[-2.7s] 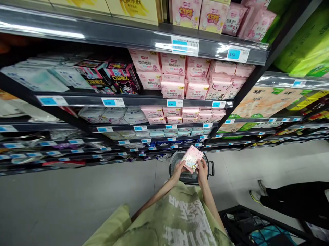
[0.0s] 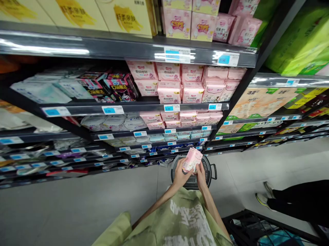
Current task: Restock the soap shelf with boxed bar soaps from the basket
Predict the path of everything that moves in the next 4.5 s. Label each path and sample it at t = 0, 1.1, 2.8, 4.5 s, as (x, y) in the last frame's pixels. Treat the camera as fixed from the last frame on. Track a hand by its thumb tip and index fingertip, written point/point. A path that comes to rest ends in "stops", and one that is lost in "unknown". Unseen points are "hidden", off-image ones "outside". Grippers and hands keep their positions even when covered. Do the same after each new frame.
pink soft pack with cartoon girl print: (192, 161) (190, 171) (216, 114) (213, 114)
left hand: (193, 169)/(189, 159) (190, 176)/(183, 170) (210, 111)/(211, 110) (211, 113)/(210, 112)
right hand: (197, 163)/(195, 159) (193, 176)/(193, 168) (221, 111)/(224, 114) (218, 113)/(215, 109)

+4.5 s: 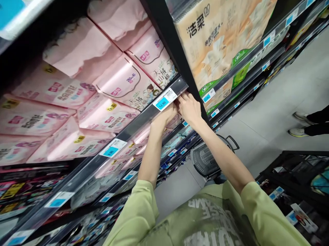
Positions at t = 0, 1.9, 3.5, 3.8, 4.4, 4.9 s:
pink soft pack with cartoon girl print: (177, 105) (201, 180) (170, 191) (171, 180) (170, 176) (163, 188)
left hand: (174, 104)/(175, 101) (190, 174)/(199, 175) unknown
right hand: (179, 100)/(174, 96) (210, 178)/(206, 174) (176, 204)/(184, 175) (180, 189)/(184, 166) (179, 184)/(184, 164) (169, 200)/(172, 185)

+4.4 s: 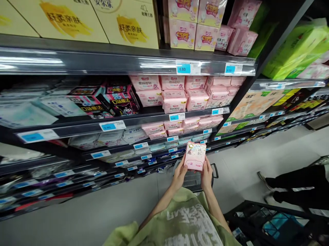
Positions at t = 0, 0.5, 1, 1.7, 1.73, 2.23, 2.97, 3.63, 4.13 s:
pink soft pack with cartoon girl print: (195, 156) (189, 161) (191, 163) (192, 164) (192, 164) (191, 165) (190, 164) (187, 163) (191, 163)
left hand: (187, 163)/(186, 154) (188, 147)/(191, 147) (199, 149)/(200, 150) (199, 150)/(201, 150) (199, 150)/(201, 150) (199, 151)/(200, 151) (182, 154)/(192, 155) (180, 153)/(186, 154) (184, 155)/(185, 150)
right hand: (204, 161)/(203, 155) (194, 168)/(191, 164) (191, 172)/(191, 162) (191, 174)/(191, 162) (191, 174)/(191, 163) (191, 175)/(191, 163) (197, 174)/(194, 170) (193, 172)/(191, 168) (188, 172)/(191, 170)

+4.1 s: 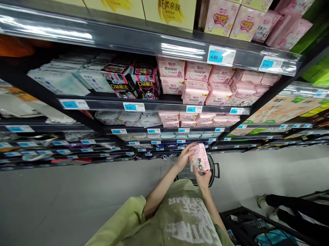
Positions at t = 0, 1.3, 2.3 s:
pink soft pack with cartoon girl print: (199, 158) (197, 158) (227, 122)
left hand: (194, 149)/(196, 144) (193, 156)/(194, 144) (223, 140)/(221, 129)
right hand: (195, 166)/(197, 165) (203, 163)/(202, 159) (231, 125)/(229, 120)

